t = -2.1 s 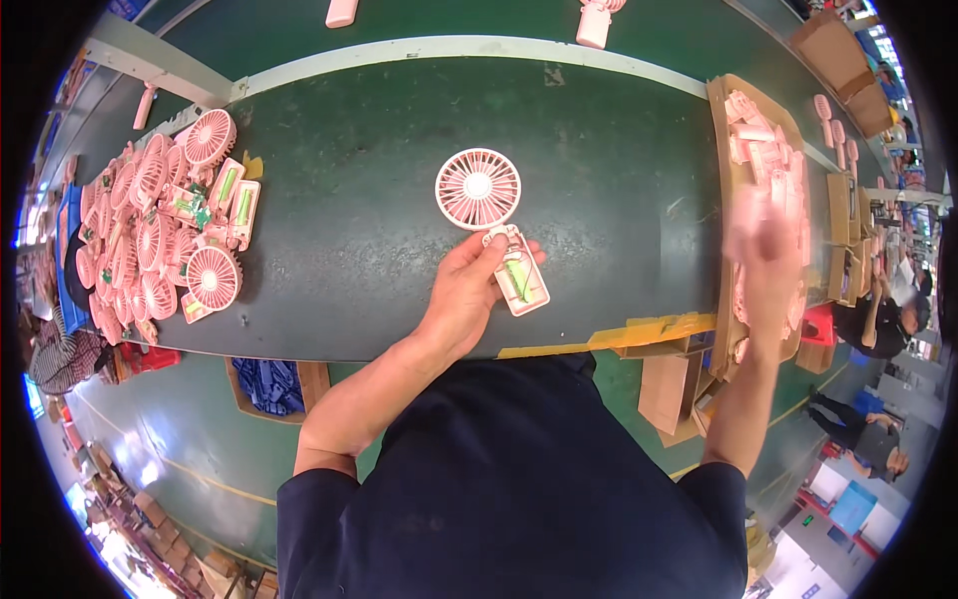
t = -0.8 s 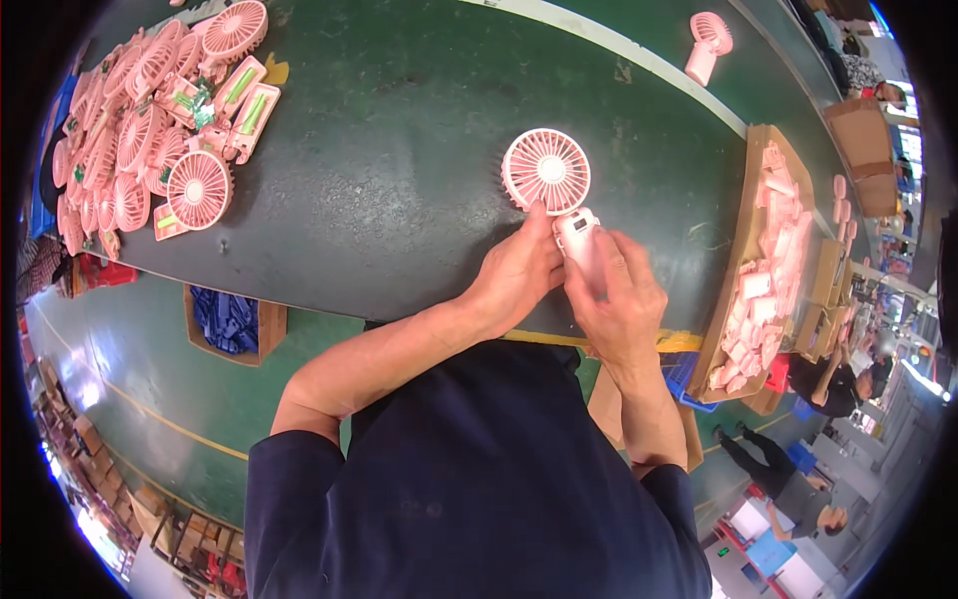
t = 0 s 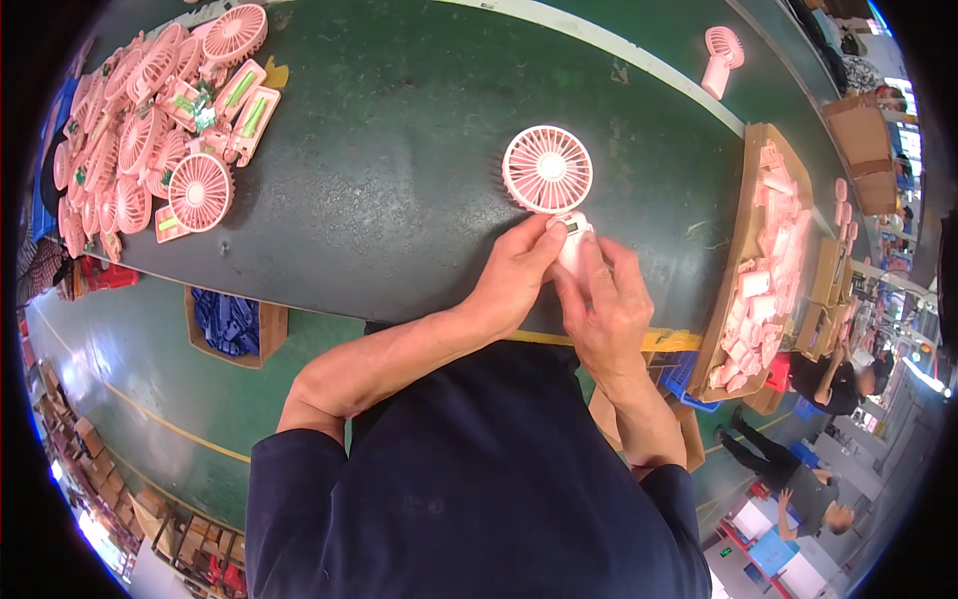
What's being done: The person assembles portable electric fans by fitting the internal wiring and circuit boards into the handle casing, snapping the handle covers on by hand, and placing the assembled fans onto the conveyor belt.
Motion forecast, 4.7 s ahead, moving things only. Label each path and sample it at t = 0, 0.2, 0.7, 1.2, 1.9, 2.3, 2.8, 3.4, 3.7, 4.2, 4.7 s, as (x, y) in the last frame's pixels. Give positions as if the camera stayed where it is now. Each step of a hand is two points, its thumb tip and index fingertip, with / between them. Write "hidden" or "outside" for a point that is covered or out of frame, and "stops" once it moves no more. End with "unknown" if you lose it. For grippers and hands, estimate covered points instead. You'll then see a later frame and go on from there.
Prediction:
pink handheld fan: (557, 202) (557, 199) (560, 211) (562, 212) (694, 31) (721, 54) stops
pink handle cover: (575, 252) (571, 260) (564, 269) (571, 276) (694, 54) (714, 70) stops
pink handheld fan: (195, 198) (195, 198) (195, 198) (195, 198) (195, 198) (195, 198) (199, 190) (209, 139) (487, 165) (647, 261) (657, 222)
left hand: (557, 222)/(580, 218) (551, 222)/(576, 215) (556, 236)/(572, 234) (550, 230)/(580, 221) (590, 256)/(605, 245) (536, 279)/(549, 239) (240, 190)/(180, 151) (104, 202)/(197, 79) (330, 147)/(437, 87) (546, 248)/(552, 157) (566, 262)/(587, 264)
right hand: (568, 265)/(589, 238) (572, 268)/(577, 258) (572, 247)/(558, 261) (604, 265)/(549, 276) (699, 54)/(697, 54) (637, 137)/(632, 129) (615, 145)/(615, 140) (609, 147)/(611, 138) (541, 235)/(588, 163) (602, 302)/(656, 228) (725, 234)/(685, 187)

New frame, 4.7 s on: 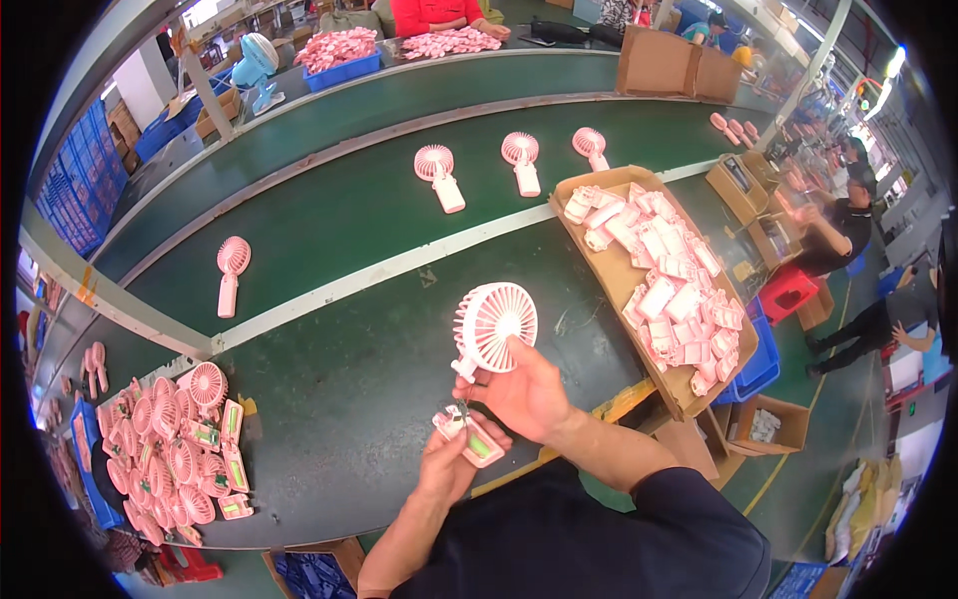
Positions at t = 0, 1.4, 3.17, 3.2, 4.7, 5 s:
pink handheld fan: (482, 364) (473, 404) (443, 400) (443, 401) (453, 404) (453, 404)
left hand: (459, 425)/(482, 415) (461, 417)/(484, 414) (449, 413)/(468, 408) stops
right hand: (516, 336)/(471, 334) (468, 392)/(468, 360) (482, 426)/(468, 421) (484, 425)/(469, 420) (476, 413)/(471, 407) (475, 413)/(472, 408)

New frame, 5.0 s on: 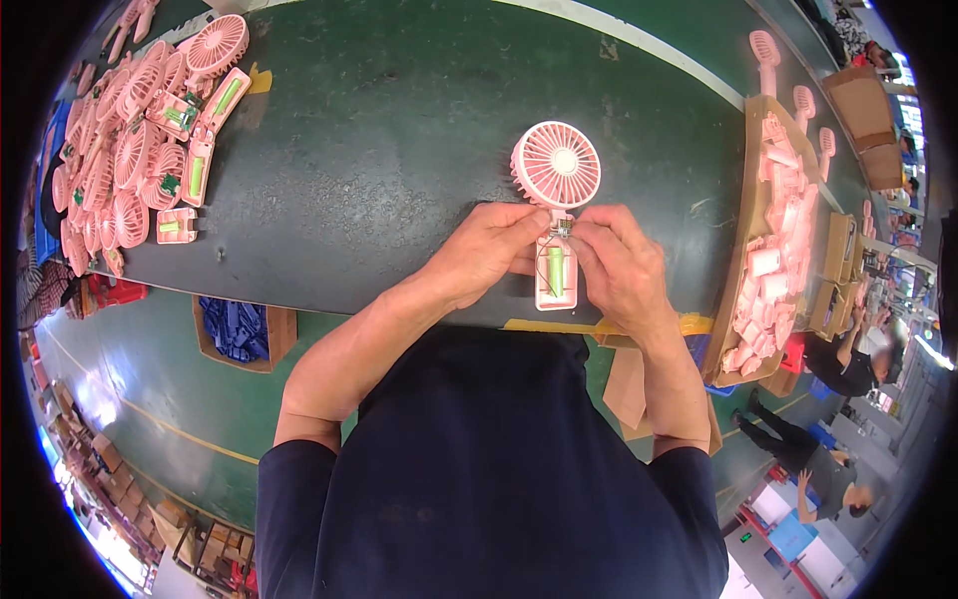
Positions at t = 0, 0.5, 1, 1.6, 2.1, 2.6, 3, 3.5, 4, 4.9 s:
pink handheld fan: (555, 210) (556, 210) (556, 211) (546, 191) (525, 179) (532, 182) (533, 182) (530, 188) (521, 182) (529, 182)
left hand: (545, 210)/(566, 230) (546, 214)/(568, 229) (545, 215)/(568, 232) (547, 202)/(561, 210) (532, 195)/(549, 186) (538, 200)/(556, 196) (541, 200)/(560, 197) (537, 210)/(553, 201) (524, 194)/(541, 191) (537, 196)/(554, 198)
right hand: (577, 239)/(580, 232) (577, 242)/(580, 236) (577, 243)/(580, 237) (568, 245)/(584, 215) (532, 222)/(555, 212) (561, 229)/(572, 215) (564, 234)/(571, 221) (563, 220)/(556, 197) (724, 221)/(736, 216) (714, 235)/(744, 209)

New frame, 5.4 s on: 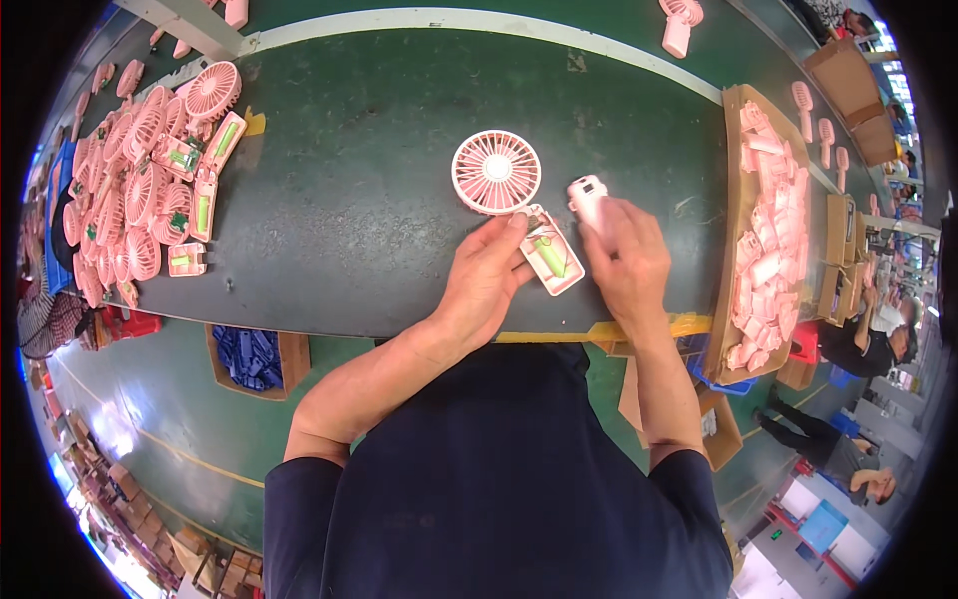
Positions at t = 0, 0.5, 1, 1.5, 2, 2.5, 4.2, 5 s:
pink handheld fan: (516, 207) (538, 204) (545, 202) (547, 203) (548, 214) (557, 219) (639, 15) (639, 15)
pink handle cover: (594, 210) (570, 243) (573, 241) (573, 245) (568, 268) (568, 275) (635, 35) (635, 35)
pink handheld fan: hidden hidden hidden hidden hidden hidden (165, 25) (197, 34)
left hand: (520, 216)/(541, 216) (495, 202)/(549, 205) (498, 204)/(550, 207) (515, 215)/(552, 215) (526, 232)/(553, 226) (536, 233)/(558, 231) (497, 186)/(503, 158) (238, 25)/(232, 26)
right hand: (593, 233)/(609, 204) (559, 266)/(572, 230) (558, 262)/(561, 227) (554, 259)/(557, 231) (566, 267)/(555, 267) (563, 254)/(555, 275) (546, 96)/(542, 98) (526, 107)/(523, 103)

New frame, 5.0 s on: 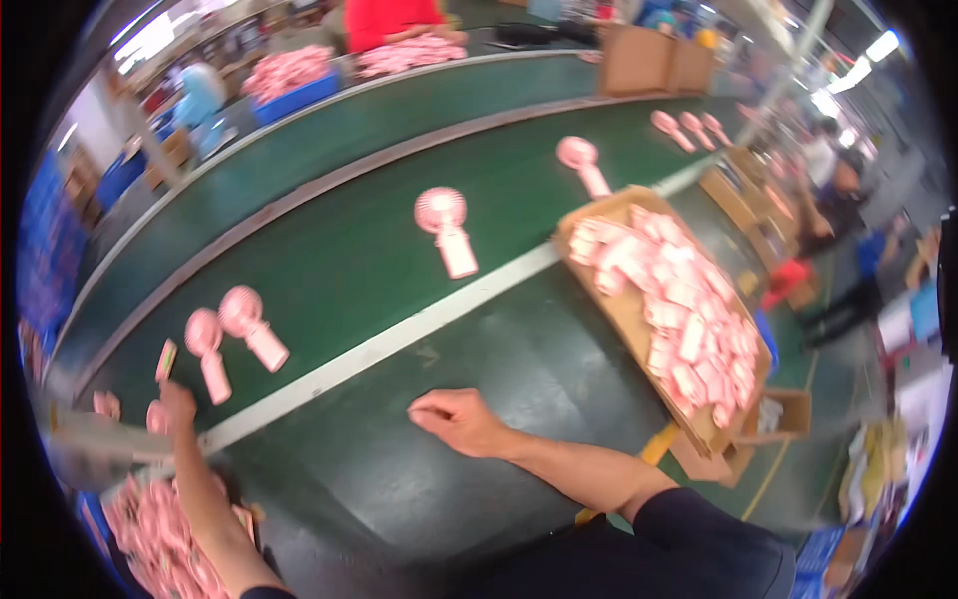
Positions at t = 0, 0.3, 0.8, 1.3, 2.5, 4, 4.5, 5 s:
pink handheld fan: (163, 397) (189, 361) (416, 464) (458, 508) (496, 579) (458, 554) (456, 564) (454, 557)
left hand: (190, 382)/(186, 382) (183, 357)/(181, 350) (354, 469)/(364, 464) (434, 524)/(447, 518) (525, 541)/(539, 501) (475, 533)/(500, 521) (476, 528)/(501, 517) (482, 526)/(502, 514)
right hand: (427, 409)/(425, 405) (424, 404)/(423, 400) (425, 399)/(394, 416) (430, 403)/(394, 440) (536, 441)/(479, 432) (499, 518)/(479, 472) (512, 527)/(501, 527) (524, 535)/(514, 539)

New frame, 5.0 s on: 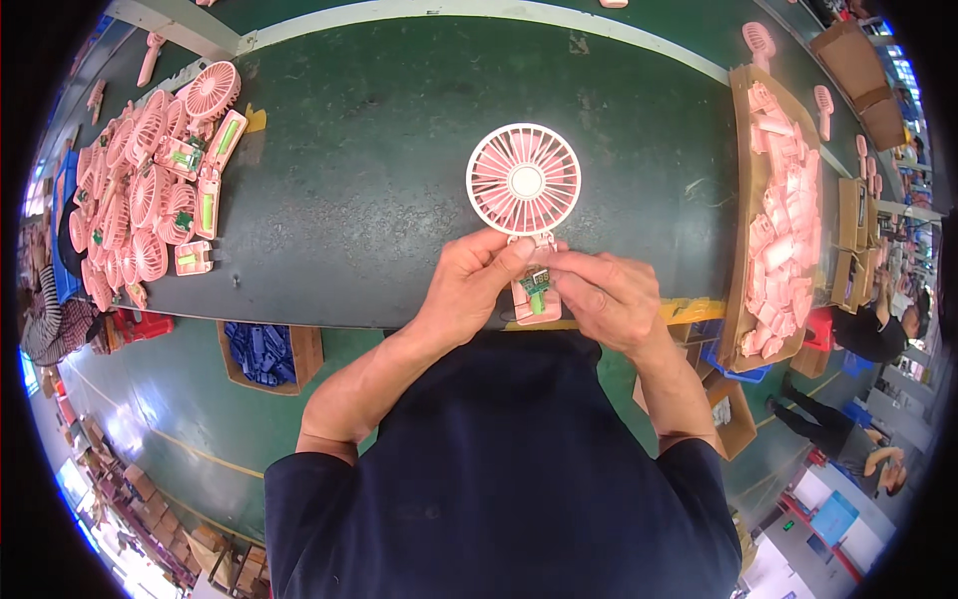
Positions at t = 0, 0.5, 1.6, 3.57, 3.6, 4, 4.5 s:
pink handheld fan: (528, 220) (535, 229) (536, 229) (494, 201) (496, 198) (502, 200) (505, 202)
pink handle cover: hidden hidden hidden hidden hidden (792, 216) (651, 182)
left hand: (524, 241)/(549, 243) (521, 232)/(549, 242) (539, 243)/(557, 254) (495, 215)/(514, 209) (494, 214)/(514, 208) (501, 211)/(519, 207) (510, 216)/(532, 212)
right hand: (561, 283)/(560, 274) (556, 262)/(557, 253) (562, 266)/(555, 249) (589, 225)/(590, 200) (630, 213)/(634, 190) (787, 219)/(789, 213) (655, 203)/(649, 204)

